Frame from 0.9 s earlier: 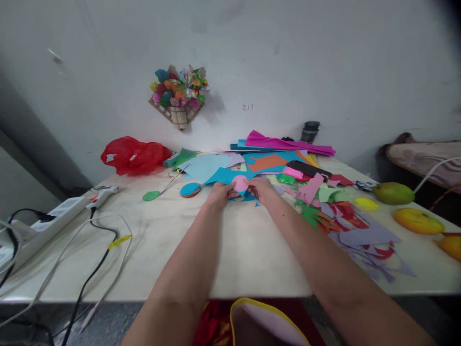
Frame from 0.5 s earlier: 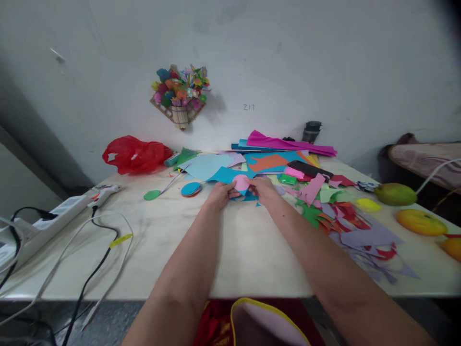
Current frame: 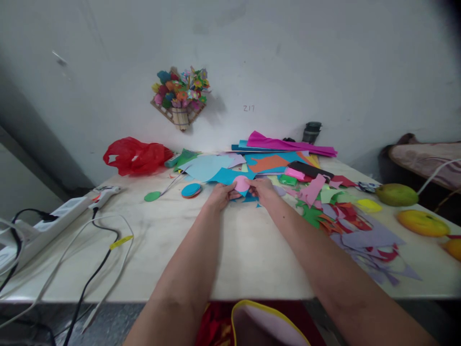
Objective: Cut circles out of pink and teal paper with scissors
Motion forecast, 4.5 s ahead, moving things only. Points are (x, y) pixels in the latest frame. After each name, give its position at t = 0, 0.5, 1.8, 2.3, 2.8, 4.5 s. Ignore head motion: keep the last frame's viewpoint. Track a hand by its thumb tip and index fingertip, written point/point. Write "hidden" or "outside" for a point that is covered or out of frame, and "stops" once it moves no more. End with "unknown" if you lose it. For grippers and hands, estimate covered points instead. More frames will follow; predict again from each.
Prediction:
pink paper circle: (242, 184) (241, 184) (240, 185) (241, 185) (241, 185) (229, 181)
teal paper sheet: (228, 177) (229, 177) (236, 174) (238, 176) (244, 174) (235, 167)
black-handled scissors: hidden hidden hidden hidden (273, 195) (262, 184)
left hand: (237, 183)/(238, 187) (238, 183)/(238, 186) (241, 181)/(235, 186) (242, 183)/(235, 190) (244, 179)/(239, 184) (230, 177)/(226, 177)
right hand: (244, 180)/(251, 183) (244, 181)/(250, 185) (243, 182)/(250, 184) (240, 180)/(249, 185) (241, 176)/(249, 184) (269, 191)/(268, 190)

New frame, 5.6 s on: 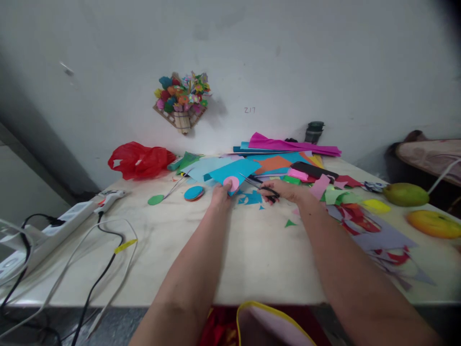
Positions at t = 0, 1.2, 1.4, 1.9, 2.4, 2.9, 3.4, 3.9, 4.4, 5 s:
black-handled scissors: (264, 188) (259, 189) (259, 189) (258, 189) (255, 191) stops
right hand: (261, 192)/(268, 196) (251, 194)/(261, 196) (252, 194)/(260, 197) (252, 191)/(257, 196) (249, 190)/(253, 195) (249, 190)/(254, 195) (247, 190)/(256, 195) (247, 192)/(257, 196) stops

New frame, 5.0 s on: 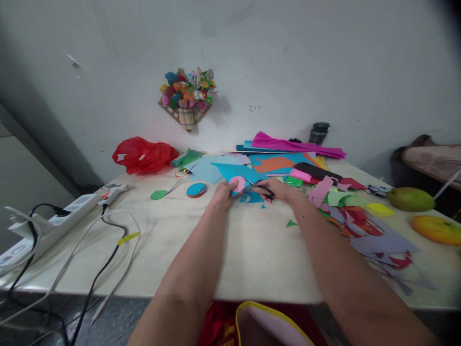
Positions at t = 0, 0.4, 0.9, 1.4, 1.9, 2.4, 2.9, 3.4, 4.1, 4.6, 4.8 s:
pink paper circle: (237, 184) (237, 184) (237, 184) (236, 185) (236, 185) (236, 186) (236, 186) (241, 188) (245, 191) (245, 189) (244, 186)
teal paper sheet: (238, 172) (237, 171) (235, 171) (235, 171) (238, 174) (240, 175) (244, 177) (246, 179) (244, 177) (243, 174) (241, 172)
black-handled scissors: (257, 186) (257, 187) (257, 187) (258, 187) (259, 187) (260, 188) (275, 189) (263, 175) (253, 175) stops
left hand: (239, 181)/(236, 179) (240, 181)/(237, 181) (239, 182)/(235, 181) (239, 182)/(238, 181) (239, 183)/(238, 182) (239, 183)/(236, 182) (240, 183)/(235, 184) (246, 186)/(244, 187) (252, 190)/(250, 187) (250, 186)/(248, 185) (247, 184)/(246, 182)
right hand: (251, 193)/(261, 194) (250, 193)/(260, 195) (251, 194)/(261, 195) (252, 194)/(261, 196) (254, 195)/(257, 197) (255, 196)/(259, 197) (265, 195)/(274, 198) (257, 182)/(259, 178) (247, 186)/(248, 176) (249, 182)/(248, 172) (249, 179)/(248, 169)

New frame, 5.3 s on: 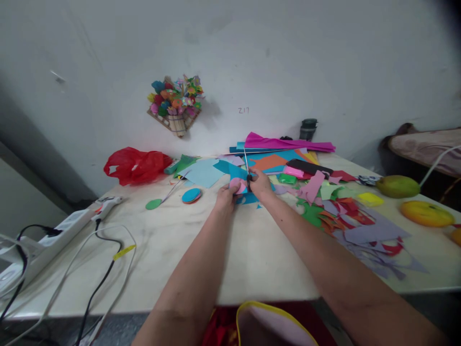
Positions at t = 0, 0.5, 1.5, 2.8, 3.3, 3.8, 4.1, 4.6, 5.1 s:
pink paper circle: (237, 185) (228, 184) (227, 185) (232, 184) stops
teal paper sheet: (234, 172) (239, 180) (240, 180) (239, 176) stops
black-handled scissors: (248, 173) (254, 180) (258, 189) (246, 187) (245, 187) (245, 186) (246, 186) stops
left hand: (241, 183)/(239, 182) (232, 181)/(229, 180) (230, 183)/(227, 180) (233, 182)/(231, 178) stops
right hand: (243, 179)/(244, 171) (250, 185)/(255, 189) (253, 192)/(257, 197) (244, 190)/(250, 195) (242, 189)/(251, 194) (243, 190)/(250, 194) (242, 191)/(248, 194) (244, 195)/(248, 194) (244, 196)/(245, 193)

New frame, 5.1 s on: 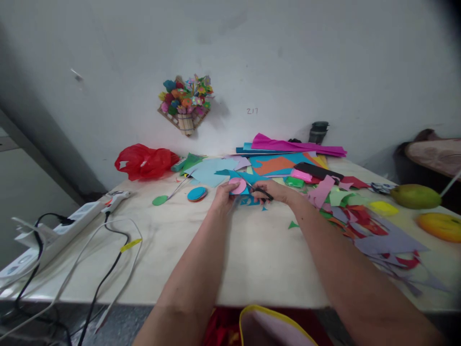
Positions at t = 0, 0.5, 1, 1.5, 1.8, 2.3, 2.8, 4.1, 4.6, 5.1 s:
teal paper sheet: (244, 177) (246, 177) (243, 176) (236, 174) (231, 174) (232, 176) (232, 174) (236, 176) (251, 158) (258, 169)
black-handled scissors: (254, 188) (254, 188) (254, 188) (253, 187) (254, 188) (256, 188) (256, 186) (254, 185) (267, 175) (256, 179)
right hand: (250, 197)/(251, 194) (249, 191)/(256, 194) (248, 195)/(253, 194) (250, 197)/(252, 190) (250, 197)/(253, 190) (253, 198)/(254, 190) (252, 195)/(254, 190) (250, 195)/(254, 193) (257, 166)/(266, 166) (247, 180)/(252, 179)

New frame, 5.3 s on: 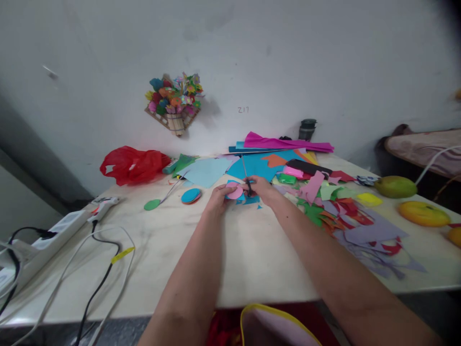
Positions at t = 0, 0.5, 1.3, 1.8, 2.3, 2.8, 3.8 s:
black-handled scissors: (247, 180) (243, 180) (245, 179) (246, 180) (241, 184) (242, 187) (242, 188)
left hand: (237, 188)/(237, 187) (236, 187)/(236, 186) (236, 183)/(234, 186) (236, 184)/(235, 187) (231, 181)/(230, 183) stops
right hand: (238, 186)/(243, 181) (235, 187)/(241, 178) (238, 187)/(241, 180) (238, 186)/(241, 182) (236, 189)/(243, 194) (237, 191)/(242, 197) (239, 192)/(244, 198)

